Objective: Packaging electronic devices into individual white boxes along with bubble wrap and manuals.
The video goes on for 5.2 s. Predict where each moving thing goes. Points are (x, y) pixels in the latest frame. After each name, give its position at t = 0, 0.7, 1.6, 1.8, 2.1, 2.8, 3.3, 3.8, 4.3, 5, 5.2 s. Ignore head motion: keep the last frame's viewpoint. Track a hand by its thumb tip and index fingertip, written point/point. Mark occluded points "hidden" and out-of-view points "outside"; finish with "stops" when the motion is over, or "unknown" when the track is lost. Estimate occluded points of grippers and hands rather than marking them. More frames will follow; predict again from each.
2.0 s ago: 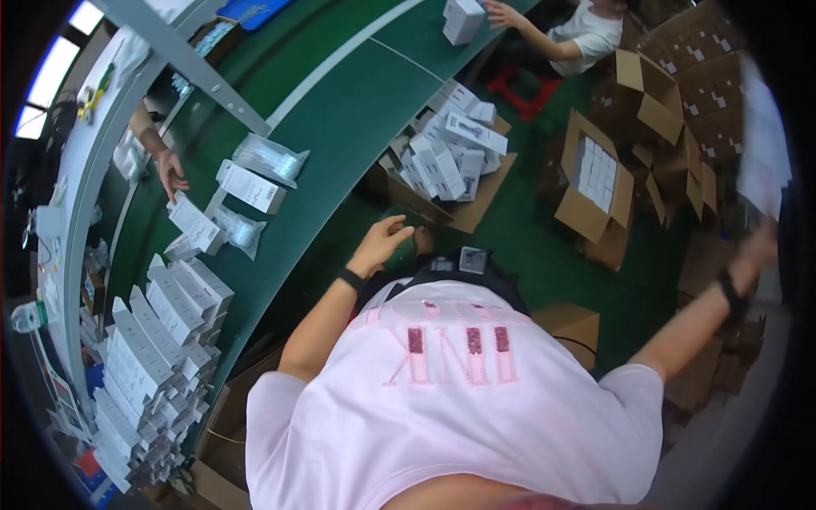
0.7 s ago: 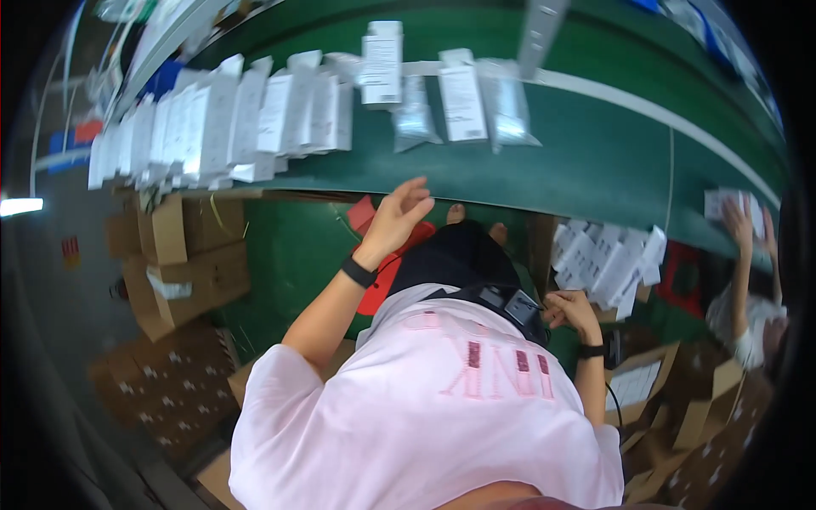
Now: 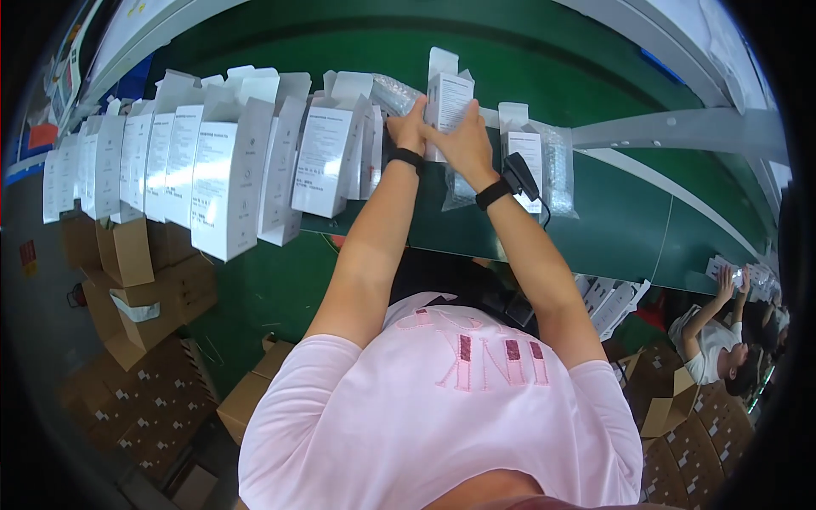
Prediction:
white product box: (449, 108) (522, 155) (529, 175) (529, 175) (529, 175) (581, 251) (614, 193) (582, 197) (600, 216) (613, 187) (643, 284)
bubble-wrapped blue handheld fan: (395, 96) (480, 169) (528, 233) (563, 273) (596, 271) (651, 309) (633, 298) (614, 286) (623, 283) (637, 284) (703, 278)
left hand: (422, 97)/(410, 107) (472, 230)/(450, 166) (497, 286)/(500, 222) (546, 307)/(555, 252) (517, 135)/(477, 124) (563, 253)/(589, 198) (605, 200)/(606, 180) (603, 190)/(583, 177) (629, 214)/(613, 205) (629, 219)/(631, 189) (665, 260)/(650, 233)
right hand: (426, 129)/(482, 100) (516, 184)/(544, 146) (591, 321)/(628, 166) (591, 228)/(585, 180) (639, 225)/(628, 208) (722, 295)/(706, 300) (670, 269)/(663, 273) (628, 240)/(622, 223) (621, 238)/(610, 240) (658, 248)/(654, 248) (735, 287)/(729, 285)

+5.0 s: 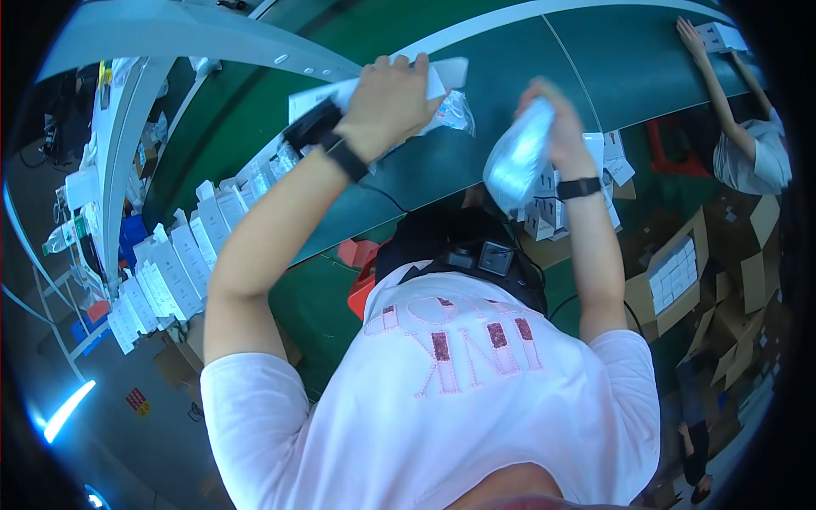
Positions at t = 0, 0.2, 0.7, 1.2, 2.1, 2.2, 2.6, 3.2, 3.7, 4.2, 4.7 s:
white product box: (363, 97) (430, 171) (386, 256) (357, 257) (301, 232) (301, 235) (320, 269) (320, 276) (296, 280) (326, 273) (363, 260)
bubble-wrapped blue handheld fan: (519, 156) (570, 69) (356, 202) (342, 203) (296, 202) (294, 203) (295, 212) (298, 229) (301, 246) hidden hidden
small clear accessory bag: (453, 115) (453, 115) (453, 115) (453, 115) (473, 103) (457, 76) (277, 212) (302, 228) (301, 249) hidden hidden
left hand: (436, 97)/(416, 67) (421, 119)/(421, 99) (358, 168)/(413, 163) (318, 190)/(365, 159) (244, 197)/(283, 168) (244, 192)/(290, 162) (261, 188)/(333, 171) (275, 192)/(342, 207) (297, 279)/(286, 191) (343, 270)/(348, 205) (380, 257)/(371, 176)
right hand: (537, 87)/(529, 92) (671, 31)/(648, 37) (348, 152)/(345, 142) (327, 205)/(359, 174) (473, 105)/(470, 88) (450, 73)/(449, 55) (278, 214)/(263, 190) (294, 232)/(304, 213) (305, 226)/(358, 123) (336, 259)/(328, 211) (373, 231)/(354, 198)

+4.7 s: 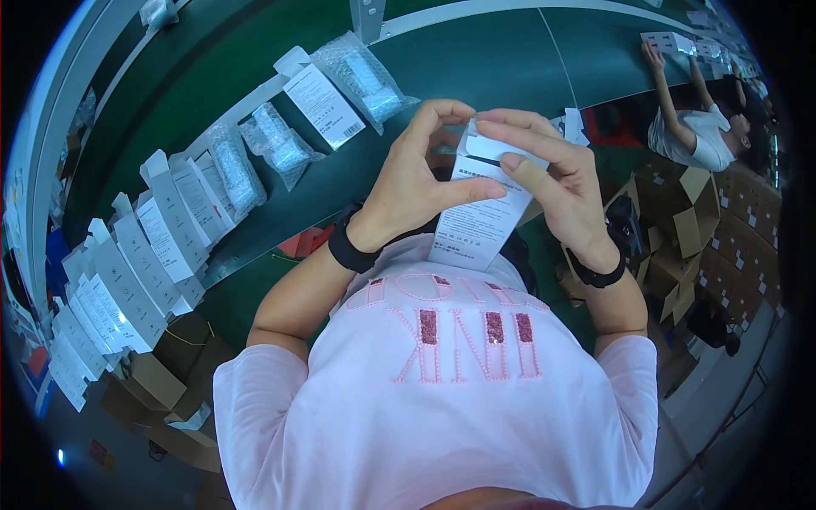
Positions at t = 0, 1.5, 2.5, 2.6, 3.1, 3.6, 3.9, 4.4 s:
white product box: (486, 201) (528, 53) stops
white product box: (321, 105) (361, 165) (319, 189) (322, 184) (333, 152) (322, 146) stops
bubble-wrapped blue handheld fan: (365, 80) (365, 80) (365, 80) (355, 84) (389, 113) (355, 171) (316, 173) (426, 161)
left hand: (498, 198)/(471, 117) (385, 208)/(310, 164) (336, 206)/(293, 184) (340, 205)/(293, 175) (388, 170)/(331, 137) (387, 218)/(365, 158) (345, 201)/(323, 162) (444, 214)/(424, 159)
right hand: (513, 167)/(485, 133) (486, 192)/(473, 151) (353, 75)/(360, 38) (357, 86)/(362, 42) (418, 126)/(404, 32) (426, 233)/(400, 152) (391, 177)/(355, 122) (449, 176)/(434, 81)

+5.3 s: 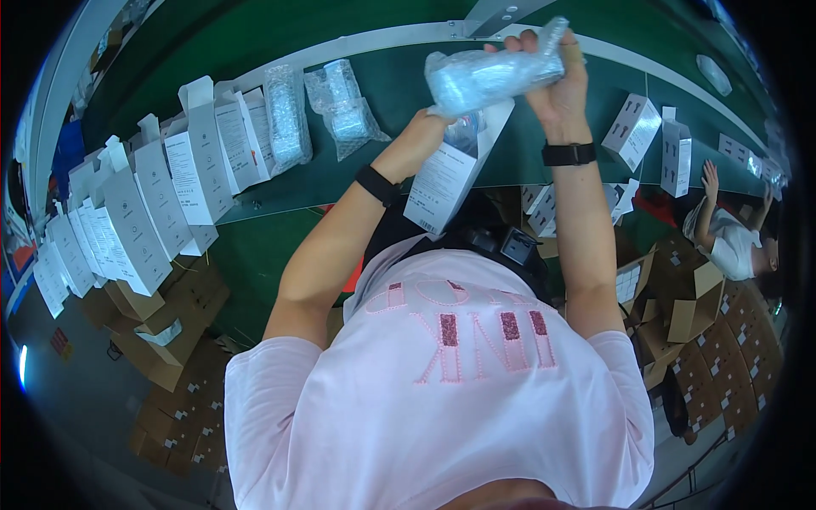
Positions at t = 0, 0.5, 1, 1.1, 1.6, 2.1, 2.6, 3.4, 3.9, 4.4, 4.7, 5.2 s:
white product box: (449, 176) (459, 201) (469, 134) (476, 132) (469, 131) (484, 132) (446, 150) (467, 237) (473, 242) (518, 208) (572, 118) (641, 109)
bubble-wrapped blue handheld fan: (495, 74) (473, 144) (448, 146) (441, 157) (411, 150) (427, 163) (371, 194) hidden hidden hidden hidden hidden
left hand: (456, 111)/(466, 111) (481, 123)/(494, 129) (449, 105)/(475, 102) (455, 107)/(481, 101) (447, 149)/(454, 92) (473, 140)/(477, 91) (451, 121)/(466, 96) (474, 196)/(487, 158) (488, 212)/(497, 153) (521, 186)/(531, 134) (584, 106)/(573, 60) (640, 128)/(646, 81)
right hand: (568, 34)/(543, 34) (522, 42)/(508, 68) (505, 157)/(505, 122) (504, 166)/(499, 131) (479, 136)/(480, 127) (497, 148)/(486, 129) (480, 173)/(474, 139) (510, 178)/(517, 137) (518, 216)/(500, 184) (524, 222)/(575, 157) (610, 148)/(650, 142) (631, 123)/(663, 118)

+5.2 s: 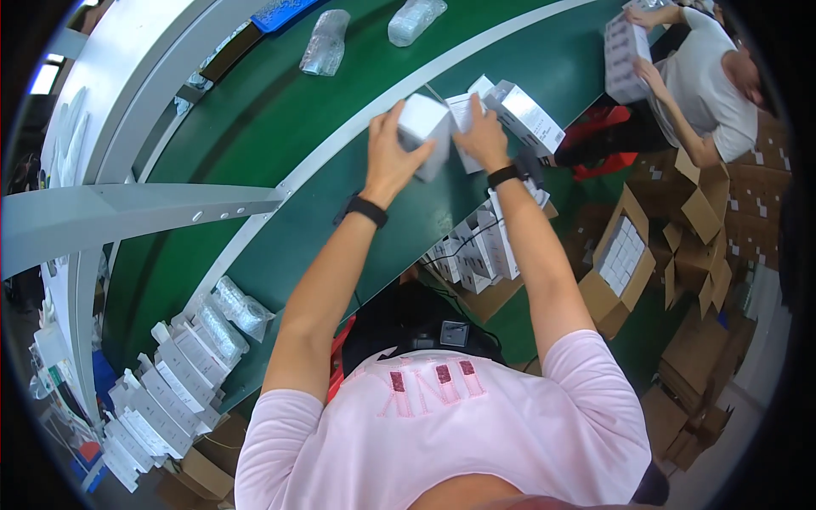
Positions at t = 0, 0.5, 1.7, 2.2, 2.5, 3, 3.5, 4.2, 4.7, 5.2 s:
white product box: (425, 130) (446, 164) stops
white product box: hidden hidden hidden hidden hidden hidden hidden (418, 339) (308, 363) (303, 363)
bubble-wrapped blue handheld fan: (325, 43) (325, 43) (278, 218) (213, 306) (220, 307) (214, 336) (290, 274) (288, 246) (288, 246) (294, 229)
small clear accessory bag: hidden hidden hidden hidden hidden hidden hidden (387, 332) (309, 319) (271, 310)
left hand: (435, 148)/(402, 104) (392, 102)/(327, 78) (250, 235)/(289, 200) (164, 326)/(178, 289) (182, 322)/(190, 293) (176, 367)/(184, 323) (277, 263)/(277, 255) (386, 390)/(321, 260) (280, 330)/(312, 327) (268, 332)/(298, 330)
right hand: (455, 136)/(480, 97) (520, 144)/(526, 107) (333, 264)/(331, 224) (271, 347)/(254, 314) (275, 332)/(259, 295) (266, 349)/(242, 311) (439, 264)/(463, 227) (451, 375)/(410, 269) (319, 247)/(328, 213) (330, 258)/(332, 221)

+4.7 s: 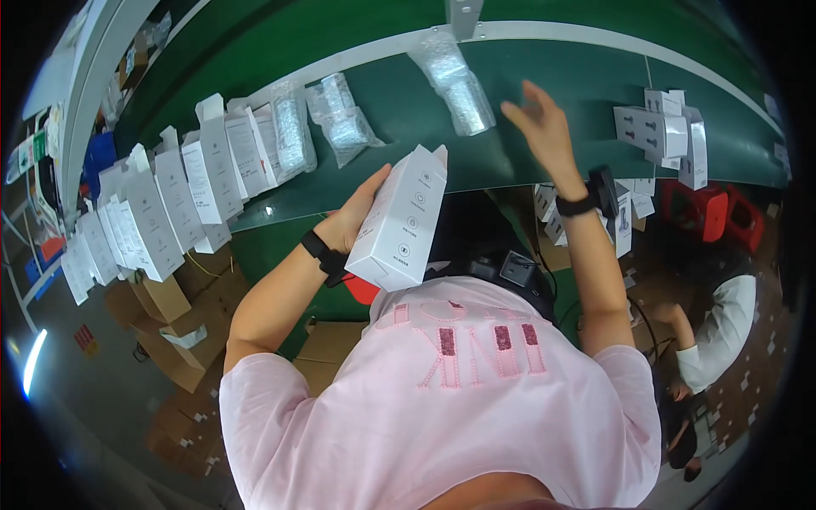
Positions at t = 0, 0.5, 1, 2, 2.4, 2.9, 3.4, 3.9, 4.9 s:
white product box: (400, 219) (399, 215) (408, 168) (466, 191) (329, 214) (339, 219) (388, 257) (400, 245) (419, 263)
bubble-wrapped blue handheld fan: (454, 84) (456, 74) (589, 104) (438, 163) (311, 181) (306, 170) hidden hidden hidden
small clear accessory bag: (474, 171) (390, 138) (390, 138) (390, 138) (390, 138) (221, 152) (363, 191) (362, 210) hidden
left hand: (390, 165)/(429, 181) (377, 159)/(419, 176) (397, 137)/(394, 109) (430, 166)/(437, 121) (280, 199)/(303, 168) (271, 183)/(318, 140) (335, 165)/(417, 165) (347, 165)/(423, 151) (391, 252)/(415, 174)
right hand: (497, 107)/(514, 84) (476, 125)/(497, 94) (691, 137)/(664, 85) (458, 169)/(470, 143) (391, 94)/(384, 70) (270, 107)/(252, 80) (401, 214)/(366, 185) (385, 246)/(369, 203) (440, 215)/(467, 134)

